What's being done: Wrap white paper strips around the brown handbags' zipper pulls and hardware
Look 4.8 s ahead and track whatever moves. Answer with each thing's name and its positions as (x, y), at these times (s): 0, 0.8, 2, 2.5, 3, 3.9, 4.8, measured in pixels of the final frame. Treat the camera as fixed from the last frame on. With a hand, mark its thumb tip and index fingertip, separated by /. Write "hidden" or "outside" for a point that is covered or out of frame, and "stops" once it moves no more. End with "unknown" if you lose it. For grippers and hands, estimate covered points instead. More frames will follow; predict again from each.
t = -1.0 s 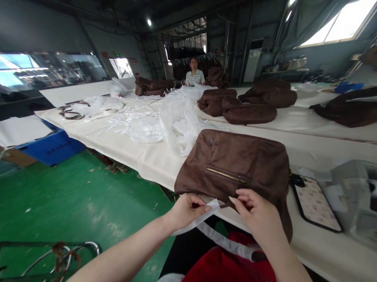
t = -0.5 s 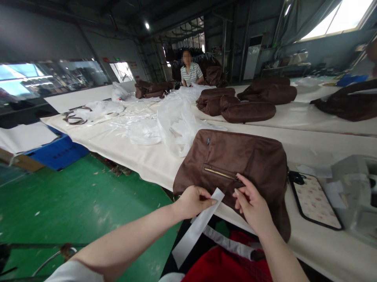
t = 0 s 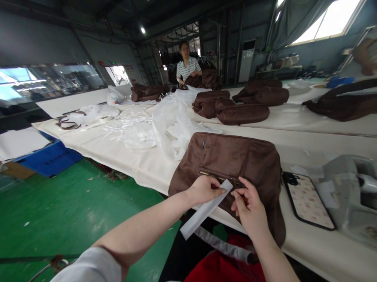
long white paper strip: (206, 210) (208, 207) (230, 181) (231, 185) (212, 208) (201, 216) (201, 213)
left hand: (226, 192)/(222, 194) (228, 180)/(229, 185) (227, 183)/(226, 187) (231, 199)/(231, 191) (225, 185)/(225, 191) (224, 188)/(224, 194) (225, 186)/(223, 194)
right hand: (236, 192)/(239, 180) (233, 187)/(231, 190) (230, 185)/(228, 192) (230, 185)/(231, 194) (230, 187)/(228, 193) (285, 194)/(280, 190) outside

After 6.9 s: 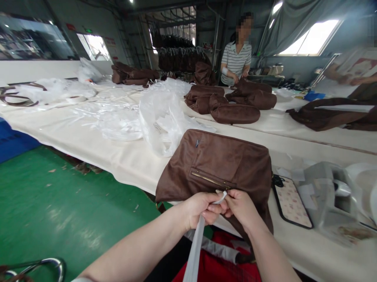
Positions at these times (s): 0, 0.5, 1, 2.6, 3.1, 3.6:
brown handbag with gold zipper: (219, 171) (219, 171) (219, 171) (211, 181) (270, 146) (354, 96)
long white paper strip: (199, 233) (224, 194) (222, 196) (231, 233) (277, 183) (349, 105)
left hand: (224, 198)/(223, 208) (216, 203)/(220, 194) (215, 203)/(219, 192) (159, 157)/(158, 162) stops
right hand: (218, 194)/(220, 203) (229, 189)/(223, 198) (224, 193)/(224, 203) (248, 191)/(239, 198) unknown

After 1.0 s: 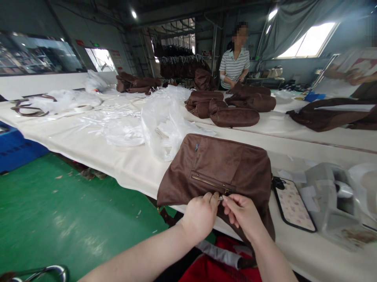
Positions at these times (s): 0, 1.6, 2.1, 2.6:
brown handbag with gold zipper: (219, 174) (203, 184) (268, 144) (342, 98)
long white paper strip: (221, 198) (231, 235) (272, 184) (335, 107)
left hand: (214, 206)/(219, 195) (159, 161)/(159, 166) stops
right hand: (223, 195)/(224, 206) (246, 193)/(239, 200) unknown

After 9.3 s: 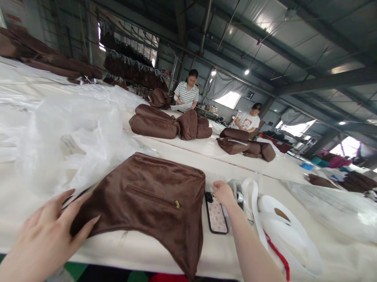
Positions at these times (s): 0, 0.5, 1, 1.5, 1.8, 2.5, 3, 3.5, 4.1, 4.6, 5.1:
small white paper piece: hidden hidden (195, 199) (169, 215) (163, 216) (167, 221) (167, 223) (168, 218) stops
right hand: (214, 188)/(214, 187) (213, 190)/(213, 192) (198, 203)/(196, 201) (184, 216)/(179, 212) (180, 218)/(179, 216) (180, 222)/(179, 222) (176, 221)/(171, 225) (170, 226)/(167, 226) (172, 219)/(170, 226) (174, 212)/(170, 220) (169, 216)/(168, 228)

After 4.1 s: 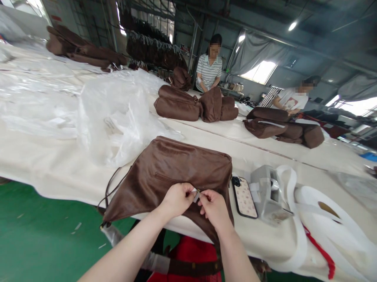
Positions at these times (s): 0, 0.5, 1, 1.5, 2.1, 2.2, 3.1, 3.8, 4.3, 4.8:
right hand: (200, 195)/(198, 200) (202, 189)/(198, 196) (198, 192)/(197, 202) (195, 191)/(193, 199) (195, 191)/(195, 200) (195, 192)/(195, 201) (197, 193)/(193, 199) (289, 212)/(286, 209) (289, 204)/(285, 209) unknown

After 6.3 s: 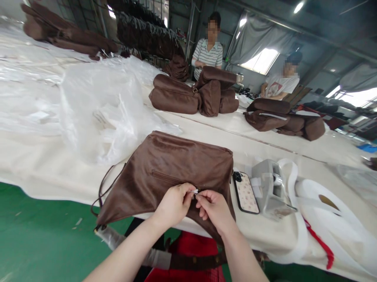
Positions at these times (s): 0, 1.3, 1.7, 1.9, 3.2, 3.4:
small white paper piece: (196, 192) (199, 196) (196, 195) (197, 196) (205, 194) (203, 195)
left hand: (191, 194)/(196, 195) (199, 199)/(192, 200) (193, 199)/(200, 195) (192, 199)/(202, 195) (200, 188)/(202, 192) (204, 185)/(202, 187)
right hand: (196, 195)/(197, 201) (201, 195)/(199, 199) (197, 196)/(196, 202) (197, 196)/(195, 200) (205, 198)/(204, 203) (209, 196)/(206, 199)

